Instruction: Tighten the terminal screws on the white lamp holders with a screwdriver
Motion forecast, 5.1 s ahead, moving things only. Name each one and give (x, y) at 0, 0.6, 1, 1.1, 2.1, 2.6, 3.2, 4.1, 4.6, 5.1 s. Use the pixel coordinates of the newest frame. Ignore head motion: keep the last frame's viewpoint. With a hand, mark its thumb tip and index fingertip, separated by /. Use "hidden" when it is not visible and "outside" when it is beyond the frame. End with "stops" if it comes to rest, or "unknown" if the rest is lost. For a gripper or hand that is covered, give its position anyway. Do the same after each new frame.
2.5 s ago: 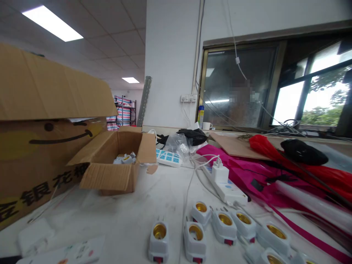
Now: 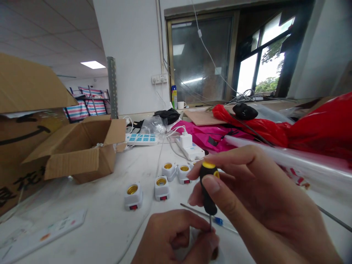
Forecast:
black and yellow screwdriver: (210, 201) (209, 201) (210, 211) (206, 204) (196, 188) (190, 191) (192, 193) (197, 193) (198, 188) (198, 195)
white lamp holder with brass socket: hidden (203, 239) (203, 240) (202, 240) (190, 221) (190, 221) (190, 222) (193, 224) (192, 219) (194, 225)
right hand: (208, 177)/(206, 173) (205, 176)/(198, 165) (203, 186)/(199, 169) (209, 181)/(196, 166) (188, 173)/(191, 157) (182, 177)/(180, 151) (185, 175)/(184, 159) (187, 182)/(183, 163) (199, 165)/(190, 156) (190, 176)/(184, 157)

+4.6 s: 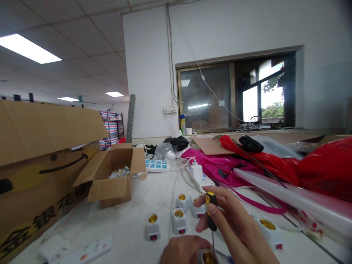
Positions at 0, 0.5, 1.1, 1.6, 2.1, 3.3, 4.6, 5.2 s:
black and yellow screwdriver: (212, 221) (212, 227) (209, 228) (218, 230) (223, 231) (219, 235) (220, 240) (217, 241)
white lamp holder with brass socket: (208, 258) (211, 263) (211, 263) (209, 260) hidden outside stops
right hand: (212, 202)/(204, 193) (206, 211)/(199, 193) (202, 212)/(196, 198) (216, 233)/(215, 226) (228, 251)/(222, 235) (229, 249)/(224, 241) (233, 260)/(222, 250) (227, 259)/(230, 244)

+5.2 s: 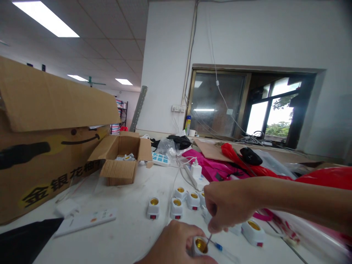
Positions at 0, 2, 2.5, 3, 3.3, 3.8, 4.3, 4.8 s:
black and yellow screwdriver: (214, 226) (217, 222) (222, 229) (216, 226) (212, 224) (217, 228) (222, 231) (226, 235)
right hand: (221, 239)/(224, 230) (222, 242)/(217, 230) (223, 242)/(220, 232) unknown

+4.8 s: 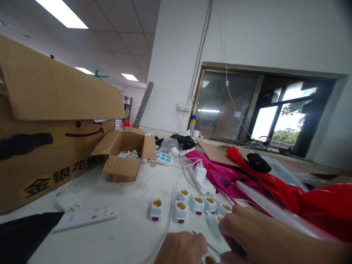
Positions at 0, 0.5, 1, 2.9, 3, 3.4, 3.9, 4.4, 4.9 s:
black and yellow screwdriver: (237, 249) (242, 259) (235, 251) (236, 214) (235, 219) (222, 217) (222, 219) (225, 219) (226, 219)
left hand: outside/(198, 257) outside/(201, 256) outside/(201, 255) (186, 206)/(182, 212) unknown
right hand: (230, 259)/(236, 257) outside/(223, 242) (231, 256)/(226, 248) (231, 197)/(226, 214) (231, 200)/(229, 215) (221, 208)/(217, 218) (219, 205)/(221, 223) (218, 207)/(223, 223) (218, 207)/(227, 224)

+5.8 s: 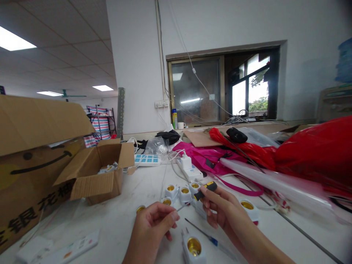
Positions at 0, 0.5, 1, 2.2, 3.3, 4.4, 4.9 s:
black and yellow screwdriver: (200, 195) (199, 194) (201, 193) (224, 220) (230, 213) stops
thin screwdriver with clear and blue handle: (214, 241) (214, 241) (214, 241) (211, 235) (210, 223) stops
left hand: (182, 212)/(176, 215) (186, 215)/(179, 217) (186, 216)/(179, 216) (177, 222)/(181, 219) (185, 218)/(183, 219) (185, 222)/(182, 220) (185, 222)/(182, 220)
right hand: (199, 186)/(204, 198) (199, 185)/(197, 189) (200, 185)/(198, 190) (215, 236)/(216, 236) (210, 222)/(213, 224) (210, 223)/(212, 227) (210, 220)/(212, 224)

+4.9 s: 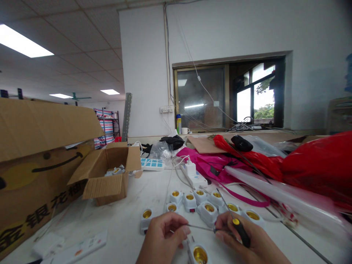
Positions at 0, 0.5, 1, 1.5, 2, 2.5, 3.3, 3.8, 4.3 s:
black and yellow screwdriver: (237, 223) (236, 224) (236, 224) (237, 223) (225, 237) (224, 242) (223, 242) (223, 244) (227, 243)
thin screwdriver with clear and blue handle: (216, 230) (215, 231) (215, 231) (216, 229) (218, 234) (217, 237) (217, 238) (217, 240) (218, 235)
left hand: (191, 228)/(188, 227) (190, 227)/(187, 227) (190, 225)/(187, 228) (185, 218)/(184, 227) (188, 225)/(191, 230) (193, 234)/(197, 239) (193, 234)/(198, 237) (193, 234)/(197, 236) (190, 230)/(194, 236)
right hand: (216, 228)/(218, 232) (215, 229)/(217, 233) (215, 230)/(217, 234) (217, 230)/(219, 232) (225, 235)/(213, 235) (230, 241)/(214, 241) (228, 245)/(215, 245) (227, 245)/(214, 246) (238, 244)/(215, 239)

